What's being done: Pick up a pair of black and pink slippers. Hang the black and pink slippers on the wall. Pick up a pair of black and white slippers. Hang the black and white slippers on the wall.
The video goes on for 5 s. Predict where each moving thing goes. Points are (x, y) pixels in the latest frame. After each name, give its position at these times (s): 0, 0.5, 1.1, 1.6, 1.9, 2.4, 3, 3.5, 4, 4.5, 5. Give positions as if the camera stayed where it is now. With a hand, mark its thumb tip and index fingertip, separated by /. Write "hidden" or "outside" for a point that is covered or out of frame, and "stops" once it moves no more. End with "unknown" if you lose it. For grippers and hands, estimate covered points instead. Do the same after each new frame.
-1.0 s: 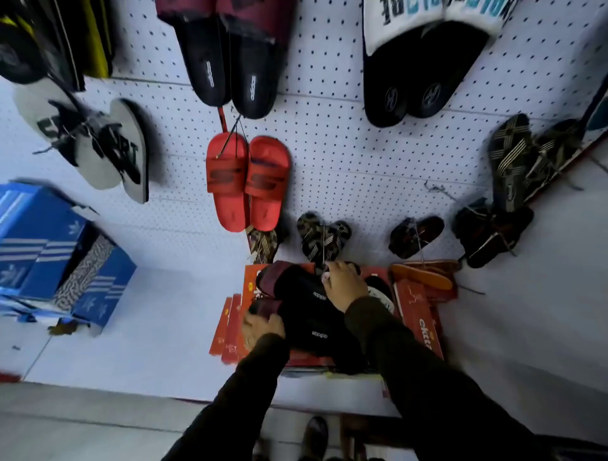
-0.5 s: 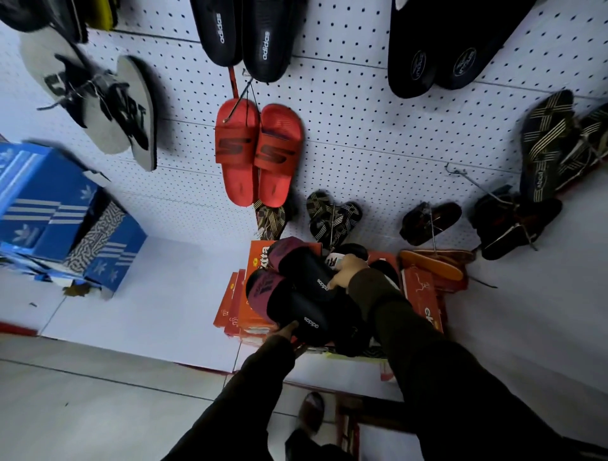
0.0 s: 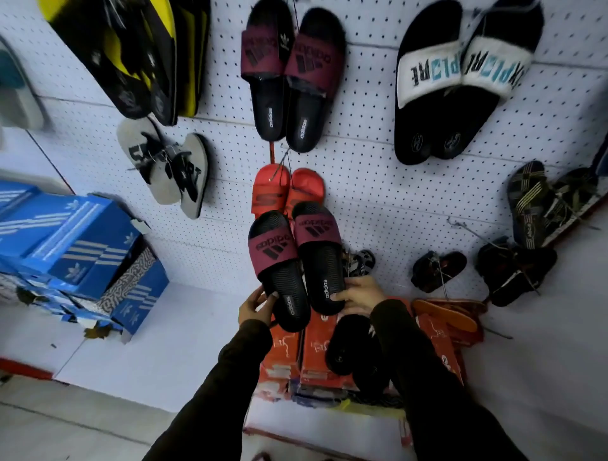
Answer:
pair of black and pink Adidas slippers: (296, 263) (273, 125) (275, 84) (279, 91) stops
pair of black and white Explore slippers: (357, 348) (357, 348) (357, 348) (357, 348) (357, 348) (377, 322) (390, 311) (440, 228) (581, 39) (538, 76) (545, 44)
left hand: (277, 295)/(267, 287) (234, 164)/(222, 151) (239, 113)/(232, 101) (248, 165)/(240, 154) (293, 253)/(291, 244) (341, 341)/(332, 333) (349, 338)/(339, 333) (371, 258)/(360, 247) (423, 137)/(411, 125) (416, 146)/(405, 132) (457, 115)/(458, 71)
right hand: (332, 302)/(332, 288) (308, 183)/(321, 166) (303, 148)/(317, 134) (301, 182)/(314, 172) (336, 263)/(350, 254) (379, 366)/(377, 366) (396, 356)/(403, 344) (432, 274)/(450, 257) (516, 157)/(541, 135) (489, 161)/(504, 146) (486, 106)/(517, 62)

